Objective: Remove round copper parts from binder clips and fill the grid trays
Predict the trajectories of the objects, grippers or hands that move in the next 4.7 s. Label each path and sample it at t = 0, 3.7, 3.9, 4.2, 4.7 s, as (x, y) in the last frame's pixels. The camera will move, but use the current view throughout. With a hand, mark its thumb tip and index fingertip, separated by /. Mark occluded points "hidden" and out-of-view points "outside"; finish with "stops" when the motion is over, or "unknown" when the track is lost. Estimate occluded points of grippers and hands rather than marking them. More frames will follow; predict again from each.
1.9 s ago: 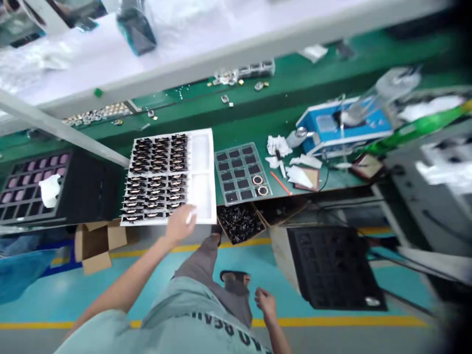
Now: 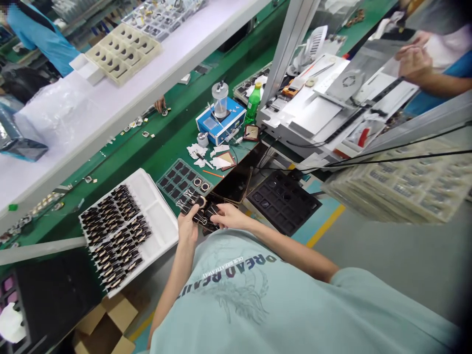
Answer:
bunch of black binder clips on copper rings: (199, 209) (216, 238) (217, 240) (220, 234) (213, 231)
left hand: (200, 206)/(195, 203) (219, 239)/(214, 238) (219, 240)/(215, 240) (223, 236)/(217, 231) (215, 241)/(212, 223)
right hand: (211, 221)/(215, 219) (235, 219)/(236, 221) (237, 218)/(238, 222) (227, 218)/(226, 221) (217, 219)/(218, 221)

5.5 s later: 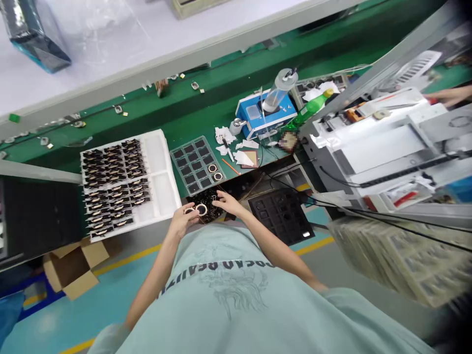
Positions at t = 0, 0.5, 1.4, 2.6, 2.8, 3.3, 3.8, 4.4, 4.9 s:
bunch of black binder clips on copper rings: (140, 197) (140, 197) (140, 197) (140, 197) (140, 197) (140, 197) (140, 197) (137, 205) (174, 187)
round copper ring: (201, 209) (247, 188) (229, 175) (211, 167) (209, 167) (210, 164) stops
round copper ring: (190, 211) (227, 186) (202, 202) (172, 210) (174, 204) (199, 172) (205, 159) (209, 151) (209, 151)
left hand: (203, 212)/(197, 204) (239, 187)/(235, 184) (208, 194)/(207, 195) (173, 205)/(175, 204) (175, 198)/(177, 198) (167, 198)/(164, 192) (142, 211)/(148, 205) (142, 208)/(147, 206) (169, 187)/(175, 189)
right hand: (215, 203)/(216, 195) (242, 192)/(244, 183) (229, 173)/(228, 172) (209, 168)/(210, 168) (205, 172)/(205, 170) (199, 170)/(203, 172) (205, 154)/(207, 156) (209, 159)/(211, 155) (185, 191)/(188, 193)

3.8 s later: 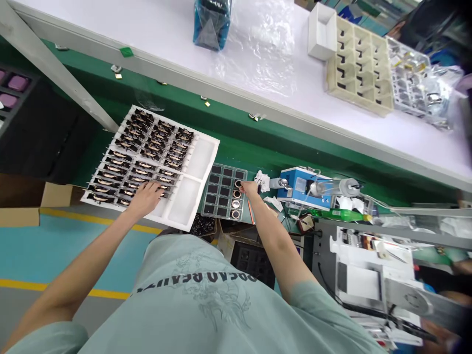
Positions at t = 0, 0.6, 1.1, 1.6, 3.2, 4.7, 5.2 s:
bunch of black binder clips on copper rings: (160, 190) (160, 190) (219, 207) (234, 225) (243, 250) hidden hidden
round copper ring: hidden hidden hidden hidden (232, 256) (304, 263) (275, 234)
round copper ring: hidden hidden hidden hidden hidden (264, 235) (253, 236)
left hand: (159, 197)/(167, 195) (162, 195)/(166, 195) (218, 207)/(217, 209) (238, 227)/(229, 217) (235, 260)/(238, 237) (271, 234)/(266, 229) (260, 235)/(255, 233)
right hand: (241, 180)/(241, 182) (245, 189)/(246, 185) (222, 215)/(217, 214) (233, 238)/(231, 242) (247, 244)/(241, 233) (314, 268)/(304, 256) (279, 235)/(274, 231)

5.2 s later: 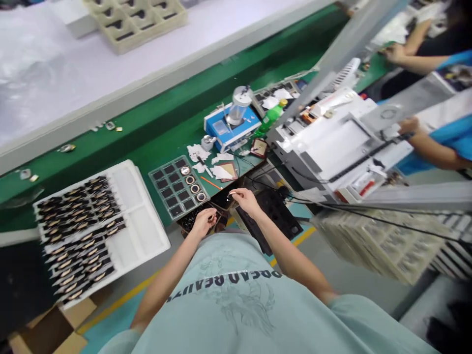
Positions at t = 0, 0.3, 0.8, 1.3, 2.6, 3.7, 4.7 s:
bunch of black binder clips on copper rings: (113, 227) (113, 227) (113, 227) (113, 227) (114, 239) (175, 241) (193, 233)
round copper ring: (232, 196) (191, 172) (186, 175) (184, 172) (183, 165) stops
round copper ring: (212, 216) (182, 237) (162, 256) (160, 252) (192, 210) (189, 205) (189, 205)
left hand: (217, 210)/(215, 211) (185, 228)/(184, 231) (162, 246)/(164, 248) (156, 243)/(159, 245) (121, 242)/(125, 234) (176, 237)/(175, 226) (197, 229)/(196, 227)
right hand: (232, 194)/(229, 194) (192, 173)/(189, 171) (184, 176)/(182, 174) (183, 174)/(182, 172) (191, 211)/(191, 211) (185, 236)/(192, 239) (194, 249)/(203, 255)

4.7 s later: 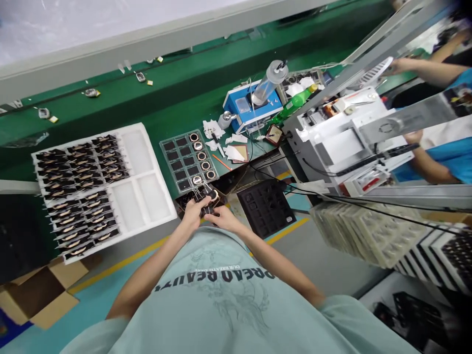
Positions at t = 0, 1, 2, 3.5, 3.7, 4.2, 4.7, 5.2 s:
bunch of black binder clips on copper rings: (207, 201) (208, 213) hidden hidden hidden hidden hidden hidden
round copper ring: hidden (215, 220) (210, 218) (274, 190) (274, 193) (203, 172) (193, 177) (191, 178)
round copper ring: hidden hidden (198, 217) (235, 176) (237, 182) (202, 211) (169, 225) (162, 225)
left hand: (212, 197)/(208, 196) (213, 224)/(210, 205) (211, 221)/(207, 214) (239, 174)/(236, 172) (240, 177)/(236, 179) (213, 210)/(207, 207) (181, 219)/(178, 218) (173, 220)/(171, 219)
right hand: (204, 217)/(212, 224) (217, 204)/(214, 204) (209, 216)/(203, 202) (274, 188)/(271, 187) (274, 190)/(271, 191) (207, 171)/(203, 170) (194, 177)/(190, 177) (193, 179)/(191, 180)

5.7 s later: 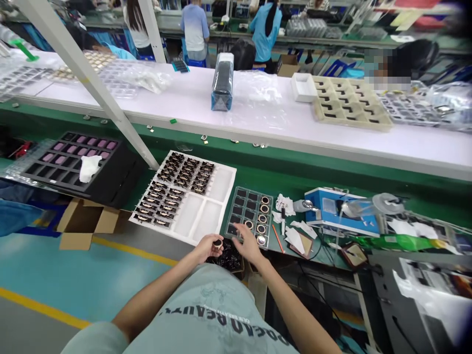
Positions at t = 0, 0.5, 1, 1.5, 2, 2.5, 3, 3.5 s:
bunch of black binder clips on copper rings: (199, 186) (199, 186) (199, 186) (199, 186) (199, 186) (199, 186) (202, 181) (250, 219)
round copper ring: (217, 244) (244, 231) (249, 227) (252, 214) (252, 214) (253, 211) (255, 208) (255, 208)
left hand: (220, 240)/(223, 240) (236, 228)/(237, 236) (245, 232)/(241, 229) (217, 231)/(213, 233) (213, 229)/(210, 230) (203, 210)/(205, 207) (201, 188)/(200, 187) (250, 220)/(246, 219)
right hand: (236, 237)/(232, 226) (247, 229)/(243, 227) (252, 224)/(250, 223) (253, 215)/(252, 212) (251, 215)/(251, 215) (253, 216)/(252, 214) (245, 246)/(243, 244) (257, 224)/(250, 229)

